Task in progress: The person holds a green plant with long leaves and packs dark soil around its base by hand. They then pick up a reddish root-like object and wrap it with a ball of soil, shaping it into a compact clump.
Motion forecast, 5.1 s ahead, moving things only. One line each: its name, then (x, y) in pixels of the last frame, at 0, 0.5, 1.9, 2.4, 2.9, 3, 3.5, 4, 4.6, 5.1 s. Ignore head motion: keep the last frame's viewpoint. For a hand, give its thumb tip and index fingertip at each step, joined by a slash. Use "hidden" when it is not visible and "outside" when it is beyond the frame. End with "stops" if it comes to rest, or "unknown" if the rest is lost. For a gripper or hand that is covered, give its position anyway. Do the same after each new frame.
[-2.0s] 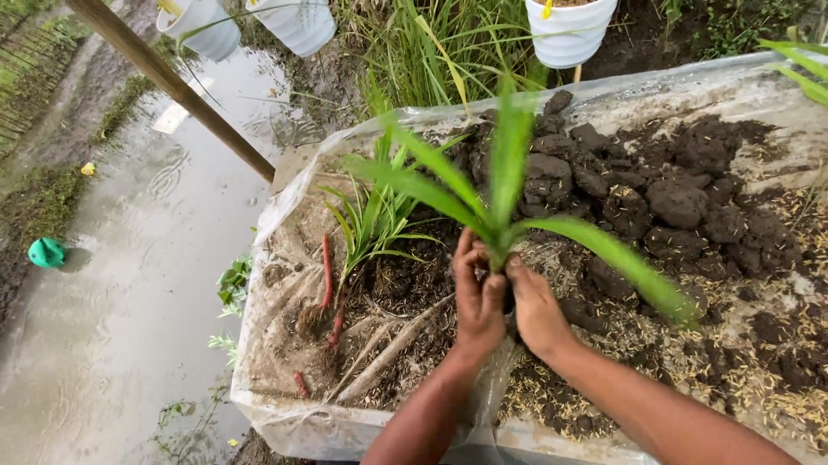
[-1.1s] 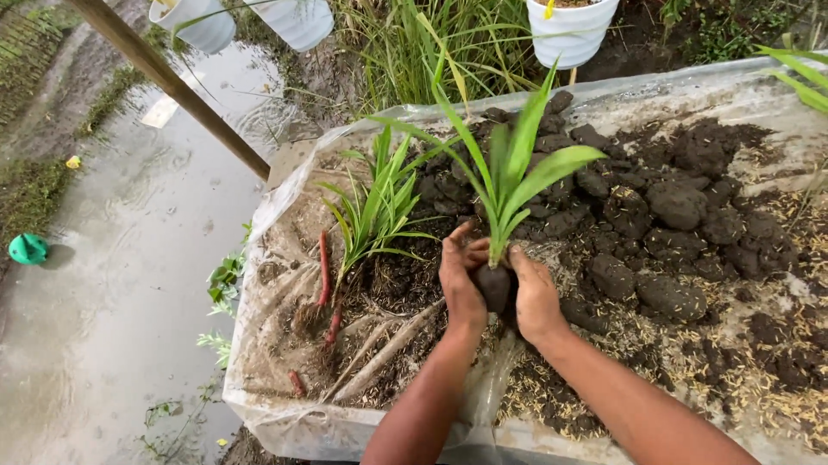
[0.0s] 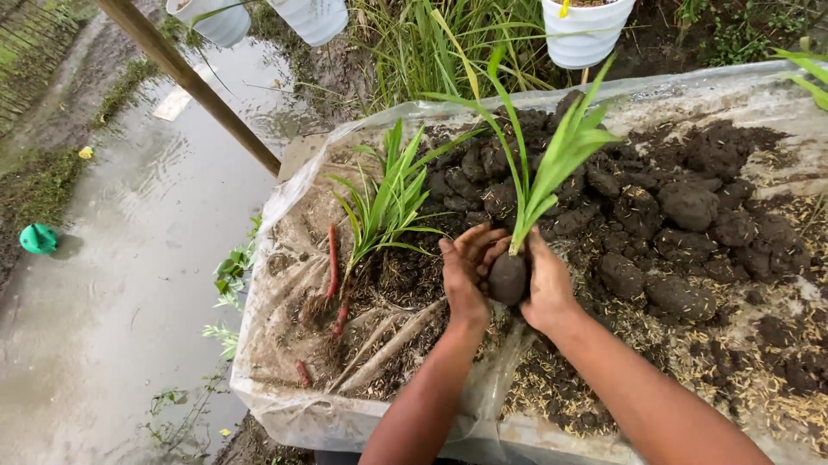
long-leaved green plant with soil ball: (524, 217) (532, 224) outside (706, 73) stops
bunch of small green seedlings: (382, 213) (382, 213) (382, 213) (382, 213) (382, 213) (382, 213) (380, 209) (336, 210) (320, 218) (255, 199)
left hand: (437, 246)/(486, 226) (476, 261)/(493, 230) (501, 257)/(503, 242) (509, 254)/(505, 243) (485, 248)/(481, 236) (448, 238)/(439, 228) (355, 256)/(352, 255) (315, 253)/(322, 255) (307, 253)/(309, 253) (262, 237)/(253, 229)
right hand: (538, 232)/(503, 245) (524, 235)/(499, 249) (780, 156)/outside unknown

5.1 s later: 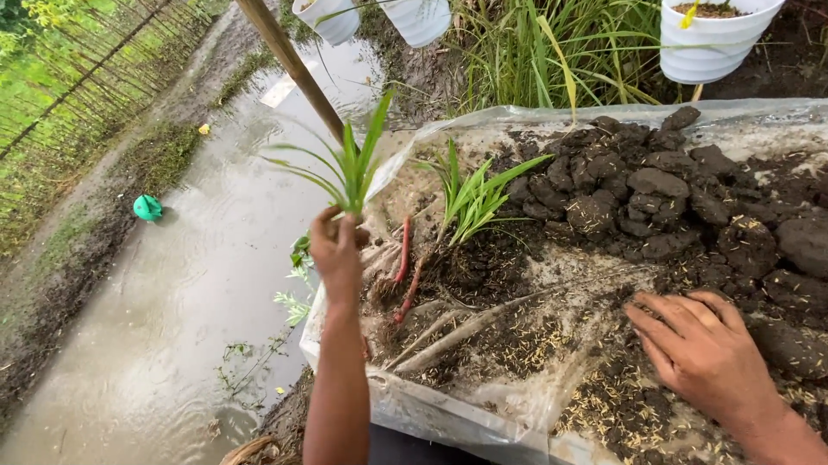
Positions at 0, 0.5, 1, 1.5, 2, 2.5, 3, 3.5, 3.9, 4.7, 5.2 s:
bunch of small green seedlings: (353, 181) (450, 194) (468, 198) (417, 149) (444, 174) stops
reddish root cutting: (405, 253) (405, 253) (405, 253) (406, 246) (408, 241) (389, 242) (504, 228) (586, 218) (528, 189) (545, 211) (541, 209)
left hand: (353, 217)/(345, 208) (437, 232)/(438, 226) (471, 249)/(457, 229) (421, 197)/(412, 178) (406, 245)/(406, 251) (390, 255)/(391, 253) (489, 246)/(494, 237) (566, 240)/(577, 227) (523, 220)/(533, 221) (551, 236)/(550, 234) (541, 235)/(543, 234)
right hand: (643, 338)/(627, 308) (646, 344)/(626, 311) (642, 342)/(624, 313) (639, 343)/(623, 317) (638, 346)/(623, 317) (635, 345)/(618, 317) (621, 344)/(617, 306) (590, 293)/(596, 265) (674, 290)/(670, 263) (670, 325)/(683, 270) (658, 310)/(668, 260)

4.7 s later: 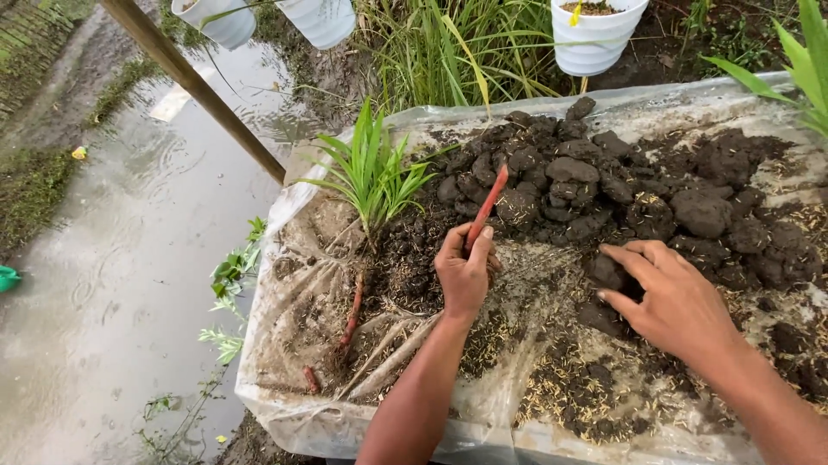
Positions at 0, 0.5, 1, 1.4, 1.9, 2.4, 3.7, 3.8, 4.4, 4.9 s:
reddish root cutting: (484, 213) (476, 213) (474, 212) (473, 211) (474, 211) (525, 230) (524, 229) (519, 224) (534, 232) (512, 224)
round lump of dark soil: (700, 212) (700, 212) (700, 212) (699, 208) (697, 206) (538, 254) (557, 256) (566, 248) (552, 267) (567, 261)
left hand: (488, 233)/(487, 231) (479, 233)/(480, 232) (476, 231)/(478, 230) (476, 232)/(476, 231) (478, 234)/(478, 234) (538, 266)/(519, 239) (532, 262)/(521, 236) (532, 259)/(519, 234) (544, 270)/(531, 244) (517, 255)/(516, 241)
right hand: (603, 300)/(606, 248) (592, 289)/(593, 241) (594, 307)/(589, 264) (686, 229)/(714, 176) (704, 227)/(713, 192) (549, 272)/(546, 244) (584, 257)/(572, 236) (582, 260)/(580, 230) (549, 296)/(559, 255) (569, 278)/(565, 249)

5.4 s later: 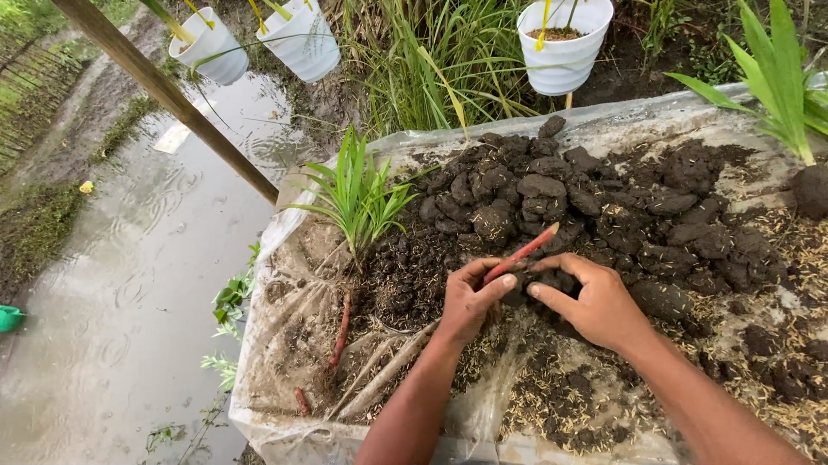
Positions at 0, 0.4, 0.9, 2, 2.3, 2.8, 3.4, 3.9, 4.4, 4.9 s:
reddish root cutting: (517, 256) (519, 259) (526, 271) (474, 225) (478, 231) (480, 232) (473, 232) (504, 251) (493, 249) (528, 277)
round lump of dark soil: (543, 282) (540, 280) (552, 282) (538, 269) (547, 285) (561, 294) (527, 279) (521, 285) (562, 282) (580, 278)
left hand: (519, 283)/(511, 265) (523, 292)/(508, 267) (529, 303)/(522, 278) (466, 253)/(470, 249) (470, 253)/(473, 250) (472, 253)/(472, 250) (475, 255)/(471, 250) (514, 278)/(496, 262) (497, 271)/(490, 263) (514, 291)/(509, 283)
right hand: (538, 289)/(538, 273) (536, 292)/(539, 277) (544, 290)/(548, 276) (517, 270)/(520, 259) (525, 275)/(531, 276) (553, 255)/(544, 292) (517, 305)/(520, 263) (512, 303)/(511, 266) (561, 254)/(548, 254) (576, 239)/(566, 251)

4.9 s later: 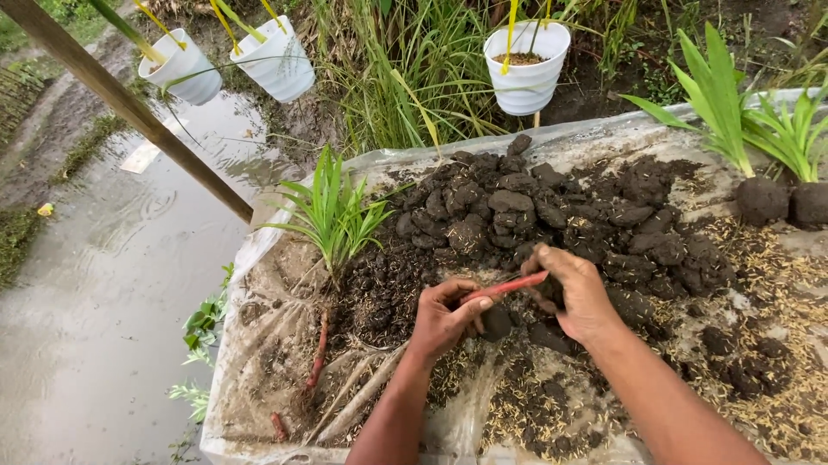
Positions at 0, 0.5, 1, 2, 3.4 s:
reddish root cutting: (499, 288) (467, 258) (463, 252) (452, 243) (456, 247)
round lump of dark soil: (549, 287) (537, 300) (529, 311) (529, 310) (522, 311)
left hand: (486, 302)/(482, 294) (456, 273)/(457, 275) (453, 269)/(455, 272) (442, 264)/(442, 269) (445, 264)/(446, 267)
right hand: (544, 249)/(534, 261) (531, 260)/(520, 296) (518, 270)/(536, 323) (517, 270)/(535, 323) (515, 295)/(500, 270)

